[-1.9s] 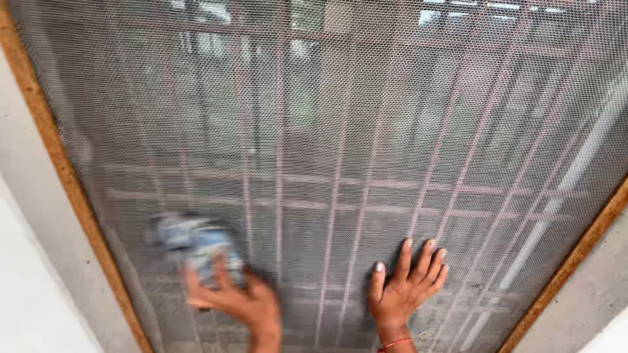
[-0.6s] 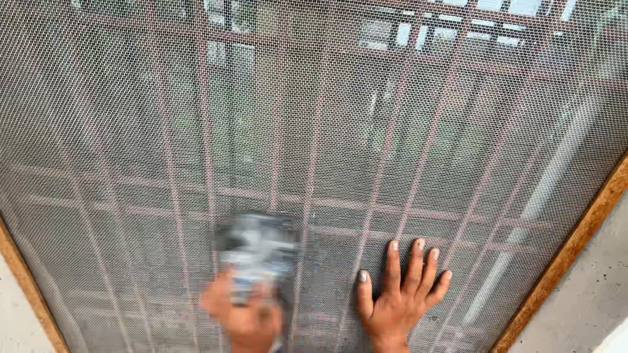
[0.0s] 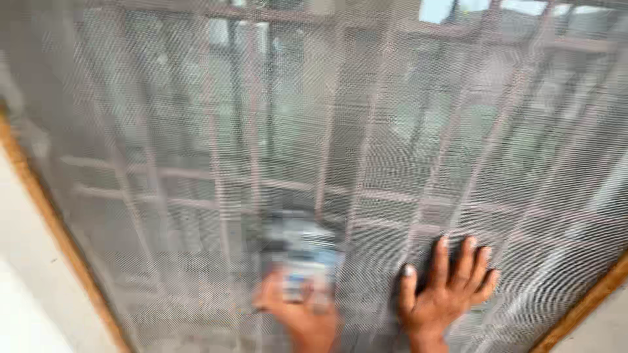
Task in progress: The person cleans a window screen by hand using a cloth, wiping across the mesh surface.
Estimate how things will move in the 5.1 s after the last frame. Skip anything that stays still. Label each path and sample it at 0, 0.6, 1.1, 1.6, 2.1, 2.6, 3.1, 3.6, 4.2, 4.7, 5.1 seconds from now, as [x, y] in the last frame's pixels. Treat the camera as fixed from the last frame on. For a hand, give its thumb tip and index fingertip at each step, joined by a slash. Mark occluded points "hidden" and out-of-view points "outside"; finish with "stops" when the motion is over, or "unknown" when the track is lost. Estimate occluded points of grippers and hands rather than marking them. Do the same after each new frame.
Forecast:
blue and grey patterned cloth: [300, 253] [105, 278] [287, 251] [235, 258] [168, 300] [571, 282] [624, 235] outside [553, 272] [506, 254] outside
left hand: [348, 285]/[337, 277] [177, 276]/[125, 277] [287, 296]/[286, 283] [267, 291]/[254, 276] [217, 301]/[177, 301] [497, 323]/[483, 257] [478, 227]/[470, 189] [460, 251]/[445, 213] [448, 262]/[439, 224] [449, 272]/[427, 243] [436, 268]/[425, 235]
right hand: [411, 268]/[446, 240] [386, 257]/[416, 221] [359, 256]/[380, 215] [358, 257]/[374, 219] [350, 275]/[355, 240] [429, 299]/[488, 274] [540, 245]/outside outside [528, 295]/[566, 280] [486, 275]/[516, 257] outside

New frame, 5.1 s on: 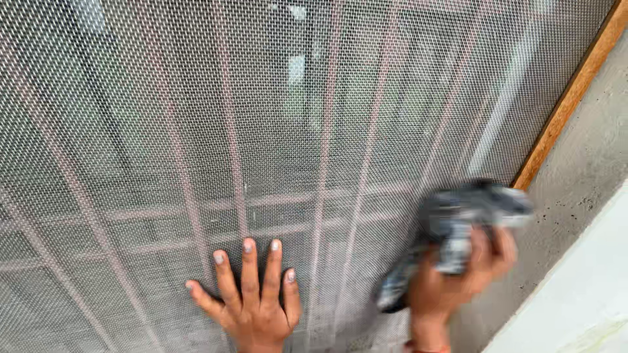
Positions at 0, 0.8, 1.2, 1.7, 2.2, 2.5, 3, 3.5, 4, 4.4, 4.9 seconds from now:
blue and grey patterned cloth: [459, 224] [474, 225] [293, 249] [447, 228] [368, 241] [440, 232] [394, 236] [273, 268] [438, 234] [315, 260] [358, 242]
left hand: [288, 272]/[274, 244] [277, 278]/[265, 250] [272, 284]/[262, 255] [271, 283]/[265, 256] [266, 283]/[261, 258] [268, 283]/[263, 256] [266, 283]/[257, 259] [265, 288]/[254, 262] [260, 287]/[251, 264] stops
right hand: [435, 242]/[464, 230] [450, 237]/[474, 228] [302, 276]/[308, 260] [429, 236]/[447, 229] [363, 257]/[382, 248] [408, 243]/[434, 236] [379, 248]/[404, 244] [294, 291]/[303, 273] [419, 240]/[435, 237] [314, 286]/[331, 275] [349, 257]/[361, 251]

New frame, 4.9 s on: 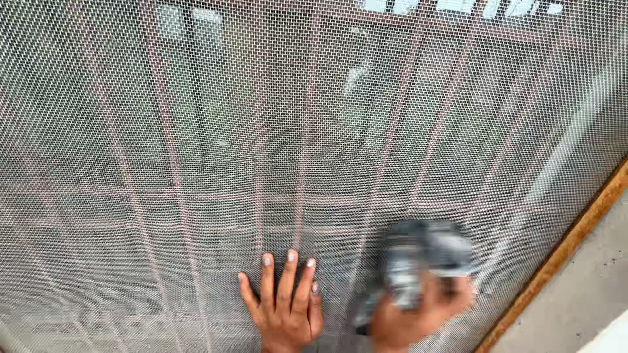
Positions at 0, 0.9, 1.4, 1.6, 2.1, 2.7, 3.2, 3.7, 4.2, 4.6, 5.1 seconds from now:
blue and grey patterned cloth: [420, 260] [317, 264] [489, 257] [356, 250] [504, 234] [465, 227] [302, 234] [505, 242] [434, 247] [404, 242] [502, 253]
left hand: [312, 284]/[310, 262] [309, 295]/[304, 270] [307, 297]/[307, 274] [307, 290]/[304, 267] [279, 220]/[243, 185] [279, 228]/[245, 191] [277, 236]/[246, 196] [277, 242]/[248, 209] [276, 247]/[249, 213] [273, 250]/[248, 217] [273, 259]/[248, 227]
right hand: [408, 273]/[422, 269] [330, 291]/[345, 277] [468, 258]/[496, 258] [358, 276]/[367, 264] [483, 246]/[513, 228] [452, 235]/[474, 229] [314, 275]/[321, 249] [479, 246]/[505, 237] [424, 261]/[440, 249] [376, 260]/[406, 243] [480, 255]/[495, 249]

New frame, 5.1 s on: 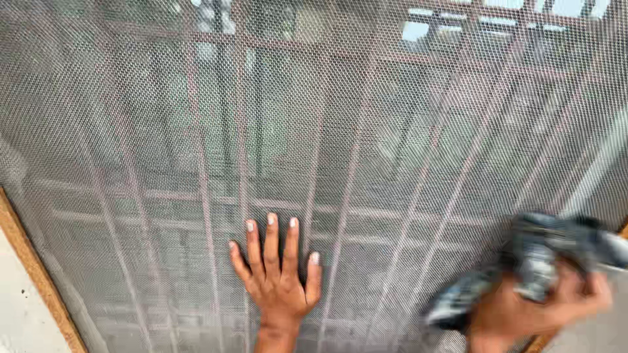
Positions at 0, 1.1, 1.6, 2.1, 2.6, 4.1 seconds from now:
blue and grey patterned cloth: [542, 257] [466, 236] [537, 256] [322, 259] [491, 246] [354, 222]
left hand: [313, 252]/[292, 222] [307, 252]/[290, 222] [309, 258]/[290, 228] [305, 262]/[288, 225] [305, 261]/[288, 231] [335, 251]/[348, 234]
right hand: [518, 259]/[534, 253] [446, 245]/[463, 236] [521, 262]/[537, 258] [338, 283]/[342, 270] [469, 252]/[483, 245] [397, 214]/[444, 182]

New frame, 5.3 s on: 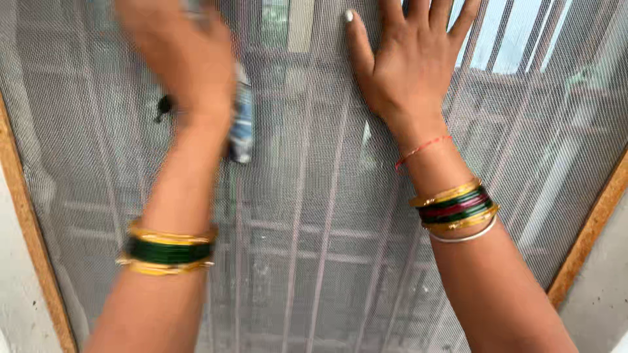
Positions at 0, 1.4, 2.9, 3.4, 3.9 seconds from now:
blue and grey patterned cloth: [228, 88] [418, 55] [157, 82] [166, 37] [183, 40]
left hand: [215, 9]/outside [416, 39]/outside [140, 54]/[103, 4] [155, 43]/outside [180, 64]/[163, 2]

